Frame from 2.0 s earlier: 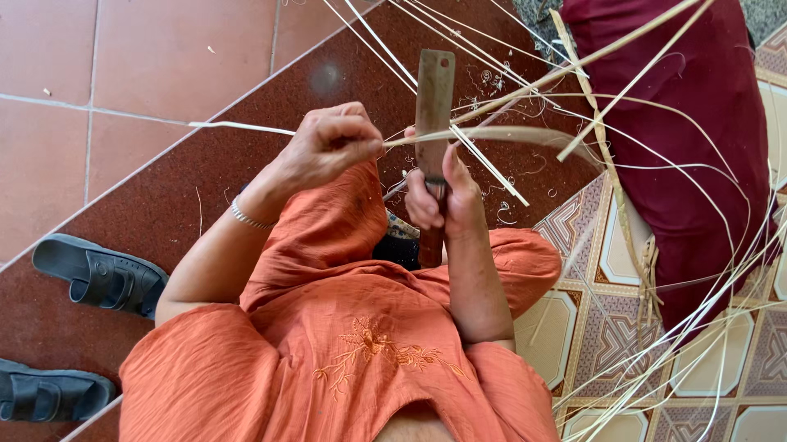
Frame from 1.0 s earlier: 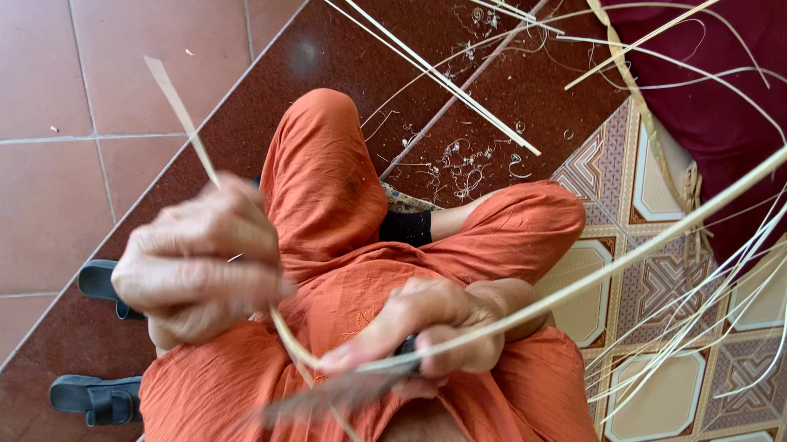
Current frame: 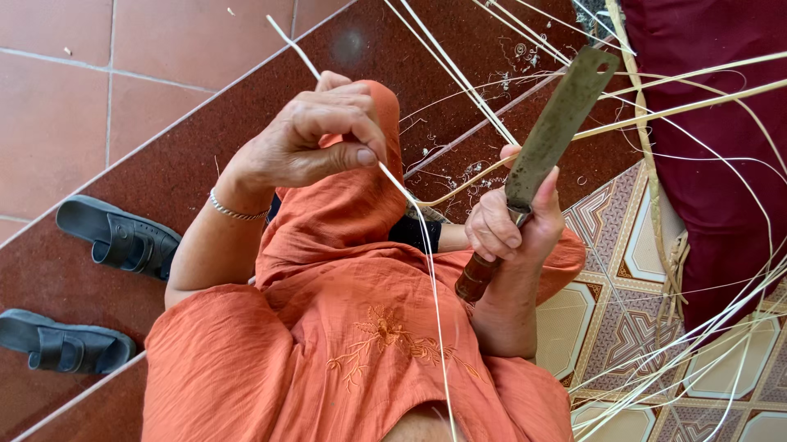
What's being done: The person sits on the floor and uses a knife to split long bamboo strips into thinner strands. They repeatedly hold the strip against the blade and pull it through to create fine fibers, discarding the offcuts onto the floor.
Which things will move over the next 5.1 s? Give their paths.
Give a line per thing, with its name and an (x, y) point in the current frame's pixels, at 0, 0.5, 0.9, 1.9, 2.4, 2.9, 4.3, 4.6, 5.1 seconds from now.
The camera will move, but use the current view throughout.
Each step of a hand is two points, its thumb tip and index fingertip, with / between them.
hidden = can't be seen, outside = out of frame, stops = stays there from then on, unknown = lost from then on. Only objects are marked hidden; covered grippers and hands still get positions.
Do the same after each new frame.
knife with wooden handle: (539, 166) (557, 146) (584, 146) (473, 139) (483, 128) (488, 124) (444, 114) (462, 115) (474, 118)
long bamboo strip: (473, 180) (482, 147) (496, 133) (512, 122) (524, 114) (531, 106) (528, 128) (548, 130) (564, 137)
left hand: (383, 162)/(381, 162) (373, 143)/(365, 138) (378, 126)/(376, 121) (375, 119)/(377, 118) (367, 111)/(369, 109) (363, 99)/(366, 100) (392, 93)/(391, 85) (397, 94)/(400, 83) (397, 97)/(404, 93)
right hand: (562, 171)/(509, 149) (582, 148)/(538, 119) (604, 149)/(568, 111) (496, 135)/(446, 126) (504, 123)/(459, 115) (510, 112)/(468, 102) (469, 103)/(422, 95) (486, 97)/(439, 93) (498, 101)/(452, 97)

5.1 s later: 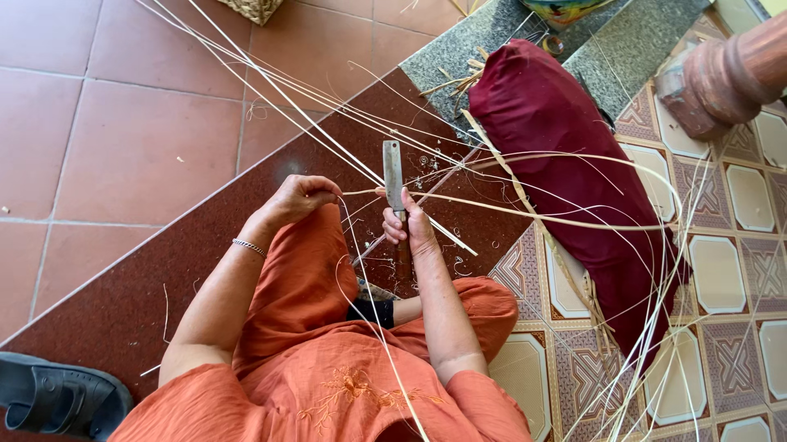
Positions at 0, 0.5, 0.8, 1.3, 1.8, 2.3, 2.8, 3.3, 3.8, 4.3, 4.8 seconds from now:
knife with wooden handle: (396, 203) (385, 216) (377, 278) (439, 229) (419, 205) (407, 223) (519, 216) (485, 184) (457, 250) (378, 264) (312, 284)
long bamboo strip: (461, 200) (397, 145) (368, 115) (432, 175) (435, 195) (437, 206) (428, 202) (281, 170) (226, 177) (335, 227) (341, 243)
left hand: (334, 198)/(339, 195) (310, 186)/(313, 189) (291, 185)/(297, 185) (300, 218)/(305, 214) (269, 243)/(270, 217) (361, 228)/(360, 224) (266, 236)/(270, 231) (222, 223)/(227, 223) (184, 216)/(195, 212) (269, 257)/(276, 254) (291, 285)/(295, 277)
right hand: (408, 187)/(376, 192) (399, 203)/(364, 207) (392, 267)/(347, 281) (449, 212)/(432, 182) (423, 205)/(407, 185) (411, 229)/(402, 197) (539, 195)/(519, 175) (499, 156)/(479, 128) (467, 230)/(447, 219) (381, 259)/(357, 248) (317, 287)/(309, 276)

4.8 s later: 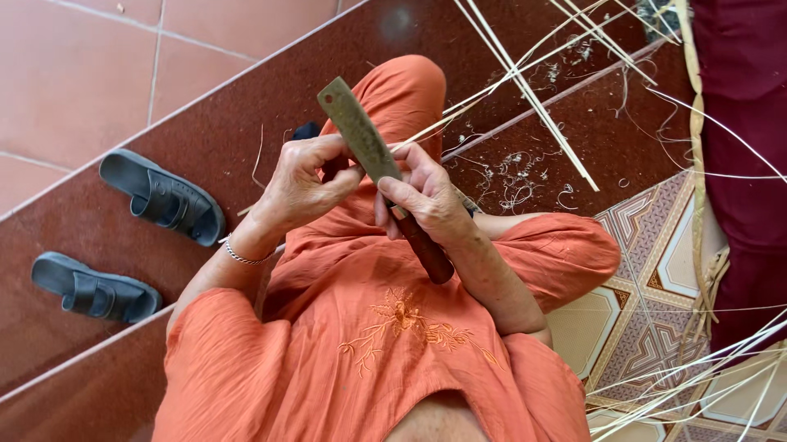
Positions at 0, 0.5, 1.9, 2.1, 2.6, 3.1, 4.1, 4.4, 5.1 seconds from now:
knife with wooden handle: (381, 172) (418, 155) (428, 157) (427, 157) (439, 147) (467, 143) (446, 147) (424, 157) (459, 150)
long bamboo strip: (430, 129) (388, 156) (405, 146) (406, 147) (415, 140) (421, 137) (396, 143) (437, 145) (425, 144)
left hand: (357, 166)/(363, 157) (305, 198)/(312, 194) (345, 176)/(351, 177) (336, 181)/(344, 179) (303, 187)/(310, 182) (255, 191)/(263, 186) (294, 174)/(289, 137) (407, 164)/(404, 154) (398, 161)/(399, 156)
right hand: (386, 178)/(380, 160) (424, 157)/(415, 140) (433, 151)/(427, 136) (432, 150)/(429, 140) (443, 144)/(443, 134) (471, 134)/(471, 123) (447, 142)/(451, 135) (425, 157)/(427, 150) (463, 147)/(462, 137)

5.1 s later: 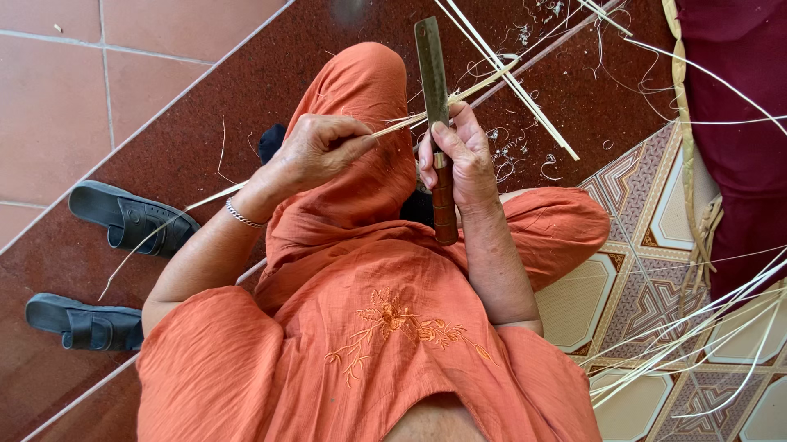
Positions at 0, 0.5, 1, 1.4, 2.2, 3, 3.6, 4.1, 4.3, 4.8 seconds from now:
knife with wooden handle: (437, 126) (402, 171) (409, 151) (421, 135) (479, 120) (407, 154) (411, 150) (417, 163) (428, 156) (429, 146)
long bamboo strip: (400, 124) (374, 128) (383, 127) (393, 136) (377, 145) (382, 144) (392, 145) (393, 142) (403, 140) (405, 135)
left hand: (373, 146)/(374, 139) (370, 137)/(372, 129) (372, 139)/(377, 125) (375, 151)/(375, 141) (345, 165)/(343, 161) (379, 159)/(394, 144) (370, 171)/(396, 142) (385, 155)/(400, 139) (388, 156)/(400, 138) (393, 156)/(401, 136)
right hand: (439, 123)/(439, 112) (405, 177)/(388, 131) (411, 159)/(406, 110) (424, 139)/(422, 107) (488, 120)/(476, 74) (412, 161)/(407, 137) (420, 159)/(414, 133) (420, 171)/(422, 113) (427, 160)/(455, 103) (426, 157)/(447, 105)

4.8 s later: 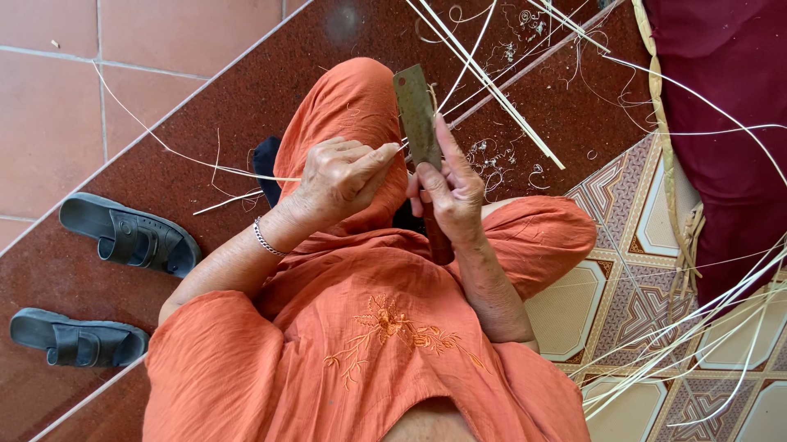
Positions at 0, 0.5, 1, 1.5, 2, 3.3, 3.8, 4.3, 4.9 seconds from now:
knife with wooden handle: (423, 157) (459, 169) (441, 162) (478, 145) (507, 142) (469, 155) (508, 153) (465, 172) (450, 174)
long bamboo strip: (400, 147) (399, 158) (401, 167) (385, 170) (364, 180) (317, 160) (298, 167) (291, 150) (302, 147)
left hand: (389, 167)/(396, 148) (389, 168)/(396, 158) (388, 178)/(396, 171) (356, 186)/(367, 178) (335, 193)/(345, 184) (429, 161)/(430, 155) (395, 175)/(402, 167) (401, 154)/(411, 140) (393, 166)/(427, 141)
right hand: (420, 167)/(439, 118) (465, 167)/(446, 122) (444, 166)/(444, 155) (483, 148)/(482, 138) (511, 144)/(512, 132) (471, 158)/(475, 143) (515, 152)/(511, 150) (468, 176)/(468, 125) (454, 181)/(453, 127)

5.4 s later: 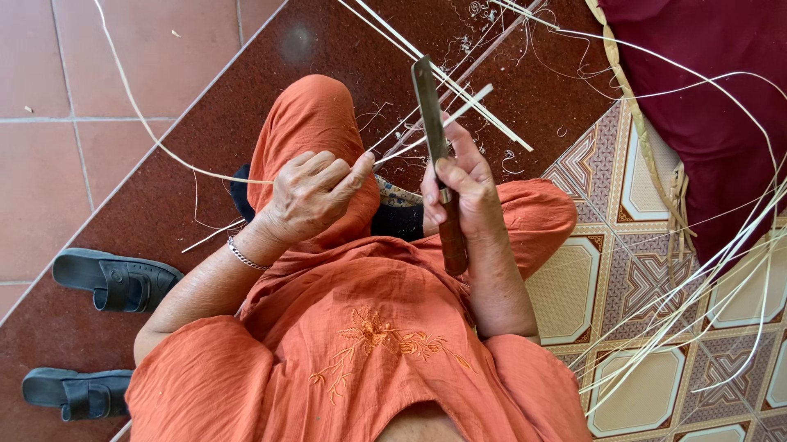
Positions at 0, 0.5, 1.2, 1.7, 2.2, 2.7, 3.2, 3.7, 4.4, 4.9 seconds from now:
knife with wooden handle: (439, 162) (420, 158) (522, 144) (412, 171) (504, 155) (468, 170) (545, 206) (584, 372) (549, 348) (545, 274)
long bamboo strip: (252, 180) (256, 176) (250, 176) (265, 182) (248, 193) (270, 171) (356, 91) hidden hidden hidden
left hand: (348, 180)/(373, 155) (364, 170)/(382, 140) (363, 140)/(366, 134) (377, 157)/(387, 152) (354, 163)/(364, 161) (358, 174)/(358, 162) (287, 67)/(284, 71) (786, 228)/outside (458, 104)/(462, 95) (404, 109)/(397, 97)
right hand: (442, 161)/(437, 112) (420, 153)/(444, 105) (535, 134)/(566, 99) (416, 170)/(412, 141) (505, 143)/(496, 113) (472, 171)/(471, 140) (562, 196)/(555, 181) (636, 378)/(655, 378) (588, 351)/(594, 334) (570, 264)/(567, 238)

